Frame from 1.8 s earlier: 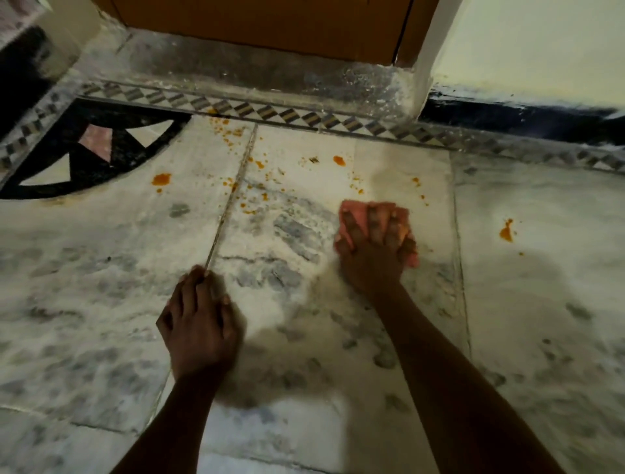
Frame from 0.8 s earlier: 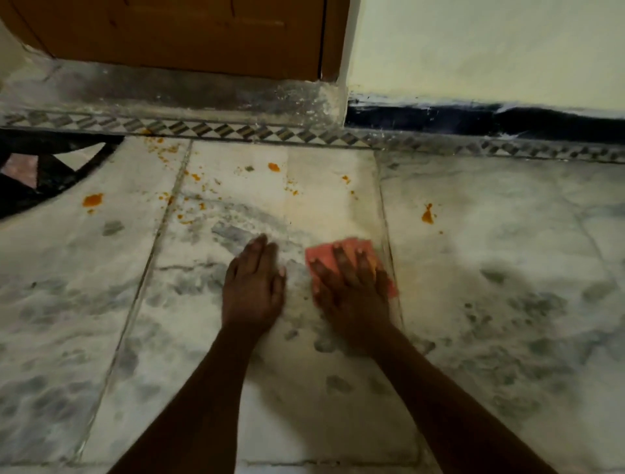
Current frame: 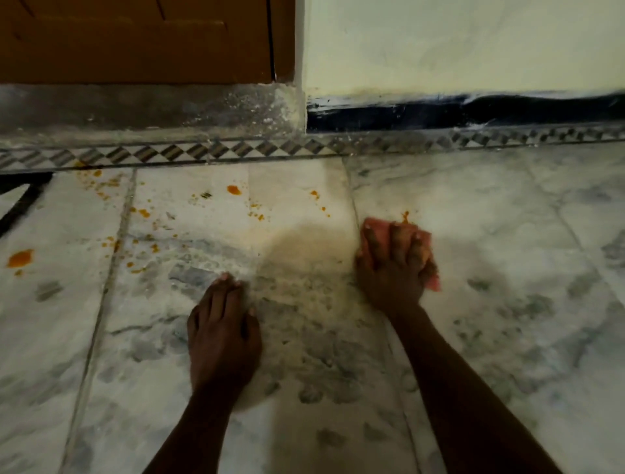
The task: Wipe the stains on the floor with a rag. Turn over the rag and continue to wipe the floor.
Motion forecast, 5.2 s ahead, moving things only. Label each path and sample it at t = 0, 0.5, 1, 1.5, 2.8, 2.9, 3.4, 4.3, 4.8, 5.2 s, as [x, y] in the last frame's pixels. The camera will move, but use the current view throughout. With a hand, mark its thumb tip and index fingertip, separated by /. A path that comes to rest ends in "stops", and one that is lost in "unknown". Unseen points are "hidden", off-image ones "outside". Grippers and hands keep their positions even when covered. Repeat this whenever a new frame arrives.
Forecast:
pink rag with yellow stars: [398, 251] [400, 225] [371, 232] [369, 243] [285, 298] [274, 309] [273, 349] [266, 434] [284, 421] [331, 341]
left hand: [250, 315]/[238, 288] [250, 312]/[239, 288] [249, 310]/[238, 286] [247, 313]/[237, 288] [227, 313]/[224, 295] [232, 334]/[229, 316] [243, 363]/[222, 342] [269, 415]/[268, 415] [256, 408]/[279, 397] [171, 387]/[209, 397]
right hand: [357, 256]/[369, 230] [368, 229]/[375, 205] [341, 245]/[344, 217] [342, 260]/[344, 230] [294, 257]/[275, 266] [282, 276]/[269, 270] [295, 322]/[270, 311] [282, 389]/[261, 403] [294, 417]/[278, 404] [418, 287]/[334, 308]

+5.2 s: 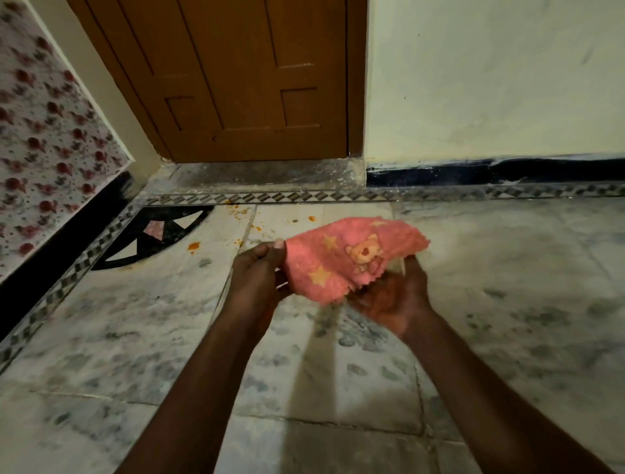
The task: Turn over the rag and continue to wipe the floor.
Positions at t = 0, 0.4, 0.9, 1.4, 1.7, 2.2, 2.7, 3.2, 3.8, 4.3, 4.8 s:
pink rag with yellow stars: [350, 256] [329, 328] [343, 336] [339, 323] [352, 300] [354, 263] [355, 253] [355, 254] [374, 221] [363, 213] [330, 205]
left hand: [282, 245]/[295, 250] [298, 341]/[305, 346] [311, 318]/[303, 310] [312, 320]/[315, 307] [319, 281]/[324, 284] [313, 284]/[304, 272] [299, 288]/[294, 272] [300, 286]/[294, 270] [299, 270]/[289, 254] [289, 265]/[272, 255] [287, 268]/[272, 256]
right hand: [403, 243]/[359, 259] [340, 296]/[336, 303] [330, 319]/[342, 308] [345, 322]/[348, 312] [350, 283]/[357, 276] [362, 272]/[363, 262] [332, 266]/[344, 249] [350, 277]/[342, 257] [362, 234]/[362, 216] [346, 222]/[353, 208] [312, 214]/[319, 200]

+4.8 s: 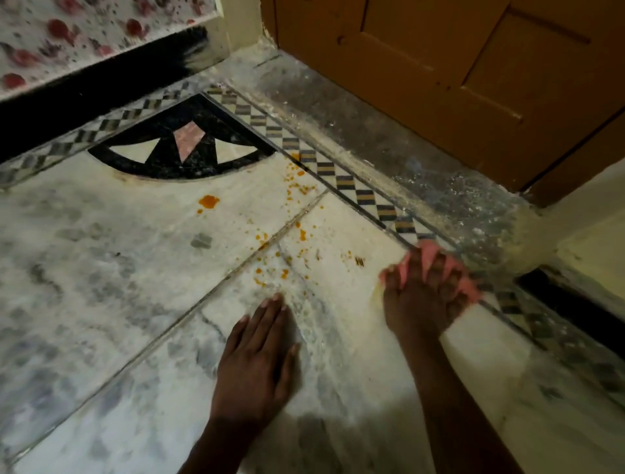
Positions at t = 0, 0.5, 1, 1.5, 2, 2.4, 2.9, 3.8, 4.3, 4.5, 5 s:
pink rag with yellow stars: [429, 278] [393, 255] [365, 279] [357, 304] [341, 319] [301, 293] [307, 276] [292, 261] [309, 216] [290, 177] [226, 187]
left hand: [291, 348]/[284, 308] [292, 346]/[285, 307] [291, 347]/[284, 308] [283, 348]/[275, 308] [169, 303]/[145, 269] [165, 299]/[145, 267] stops
right hand: [391, 273]/[419, 252] [356, 255]/[379, 227] [335, 294]/[346, 259] [319, 326]/[332, 284] [300, 344]/[325, 297] [259, 317]/[287, 274] [270, 289]/[298, 254] [261, 282]/[275, 246] [282, 228]/[300, 200] [255, 181]/[276, 159] [194, 197]/[210, 173]

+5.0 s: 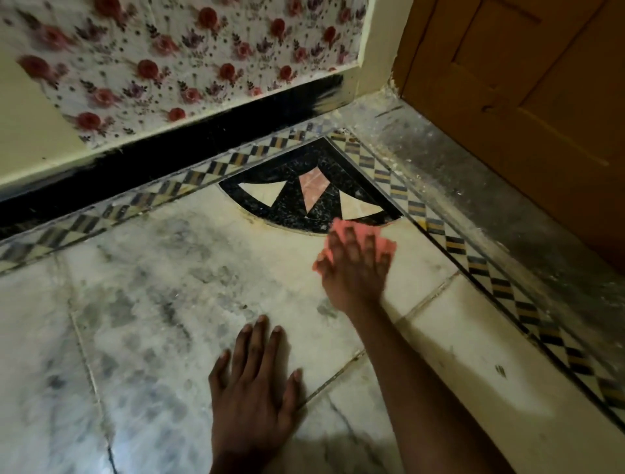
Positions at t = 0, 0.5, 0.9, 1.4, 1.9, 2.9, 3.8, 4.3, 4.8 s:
pink rag with yellow stars: [355, 249] [332, 259] [328, 270] [317, 274] [297, 252] [264, 230] [272, 227] [275, 228] [312, 252]
left hand: [293, 374]/[274, 329] [293, 374]/[275, 328] [278, 377]/[270, 336] [211, 290]/[196, 260] [208, 288]/[194, 259] [207, 286]/[198, 260] [208, 288]/[197, 261] [209, 288]/[196, 261] [208, 288]/[193, 257]
right hand: [323, 255]/[337, 230] [299, 269]/[313, 239] [293, 281]/[303, 249] [286, 291]/[293, 260] [273, 281]/[278, 246] [231, 256]/[239, 219] [252, 241]/[253, 217] [255, 243]/[257, 222] [291, 271]/[296, 251]

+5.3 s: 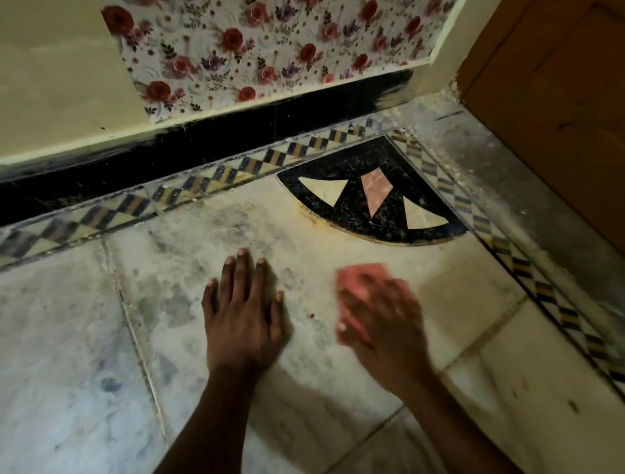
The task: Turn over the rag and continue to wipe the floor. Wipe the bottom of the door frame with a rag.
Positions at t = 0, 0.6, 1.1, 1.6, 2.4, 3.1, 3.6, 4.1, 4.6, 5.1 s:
pink rag with yellow stars: [374, 299] [411, 290] [471, 296] [524, 346] [462, 413] hidden hidden hidden hidden hidden
left hand: [276, 293]/[258, 260] [277, 292]/[260, 257] [281, 294]/[261, 258] [289, 306]/[266, 272] [423, 460]/[401, 404] unknown
right hand: [344, 322]/[345, 288] [373, 289]/[394, 264] [434, 290]/[459, 271] [485, 339]/[496, 321] [469, 425]/[449, 384] unknown

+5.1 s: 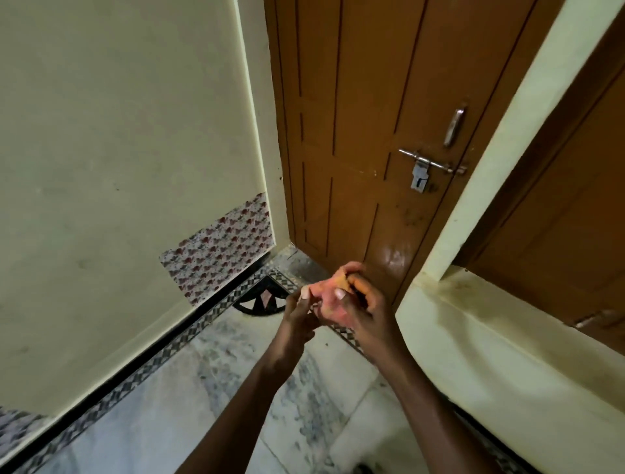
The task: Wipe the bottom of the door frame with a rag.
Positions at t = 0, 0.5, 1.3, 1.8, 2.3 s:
pink rag with yellow stars: [335, 296] [424, 317] [409, 307] [432, 285] [491, 288]
left hand: [311, 287]/[316, 285] [414, 319]/[386, 299] [389, 297]/[390, 292] [413, 273]/[412, 268] [470, 277]/[468, 269]
right hand: [334, 290]/[334, 280] [426, 314]/[434, 291] [416, 304]/[428, 282] [447, 282]/[456, 277] [495, 297]/[513, 269]

